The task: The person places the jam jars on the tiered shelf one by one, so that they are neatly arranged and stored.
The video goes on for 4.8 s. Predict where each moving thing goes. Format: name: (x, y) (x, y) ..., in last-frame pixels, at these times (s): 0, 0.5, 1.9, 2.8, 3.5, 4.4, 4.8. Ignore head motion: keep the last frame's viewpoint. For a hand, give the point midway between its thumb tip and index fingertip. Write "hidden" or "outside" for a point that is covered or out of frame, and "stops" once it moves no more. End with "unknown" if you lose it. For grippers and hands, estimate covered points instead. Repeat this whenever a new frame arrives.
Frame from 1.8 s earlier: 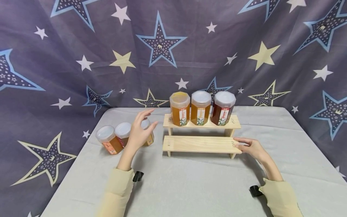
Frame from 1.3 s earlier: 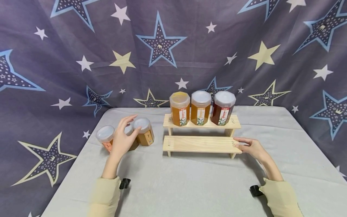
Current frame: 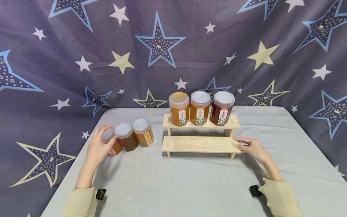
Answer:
orange jam jar with orange-red label: (110, 141) (110, 141) (110, 141) (109, 141) (108, 148) (120, 149) (132, 146)
left hand: (112, 131) (108, 134) (107, 135) (106, 136) (105, 141) (116, 143) (130, 140)

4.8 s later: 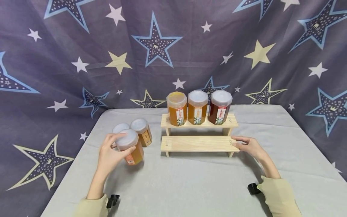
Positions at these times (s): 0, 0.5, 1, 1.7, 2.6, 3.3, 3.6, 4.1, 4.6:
orange jam jar with orange-red label: (130, 147) (150, 145) (165, 142) (184, 139) (206, 140) (216, 136) (219, 136) stops
left hand: (128, 141) (148, 138) (163, 136) (184, 134) (208, 135) (217, 131) (220, 130) stops

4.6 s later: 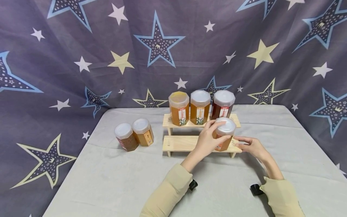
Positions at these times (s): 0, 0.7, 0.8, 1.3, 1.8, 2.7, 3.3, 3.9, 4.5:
left hand: (224, 129) (212, 130) (209, 131) (196, 132) (180, 133) (143, 124) (129, 126) (126, 129) (126, 130)

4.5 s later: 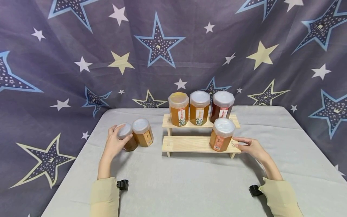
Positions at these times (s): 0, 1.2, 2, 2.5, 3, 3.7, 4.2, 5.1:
brown jam jar with purple label: (127, 137) (127, 138) (124, 135) (125, 134) (139, 134) (156, 132) (171, 132) (192, 134)
left hand: (125, 130) (125, 131) (121, 128) (123, 126) (137, 125) (155, 124) (171, 124) (193, 128)

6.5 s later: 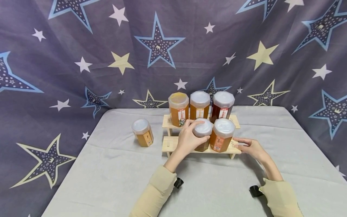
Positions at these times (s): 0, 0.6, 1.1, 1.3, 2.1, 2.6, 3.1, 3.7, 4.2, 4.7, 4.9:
left hand: (203, 130) (202, 129) (197, 130) (194, 130) (171, 126) (155, 122) (147, 120) (143, 122) (142, 124) stops

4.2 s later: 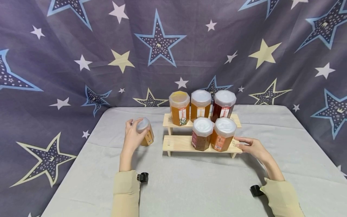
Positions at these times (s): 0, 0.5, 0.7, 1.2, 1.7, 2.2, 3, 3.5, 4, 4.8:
yellow jam jar with tan label: (144, 132) (144, 132) (144, 132) (144, 132) (143, 133) (142, 131) (145, 131) (153, 132) (162, 133) (174, 134)
left hand: (142, 123) (143, 124) (143, 124) (143, 125) (142, 125) (141, 123) (144, 121) (153, 123) (162, 125) (175, 128)

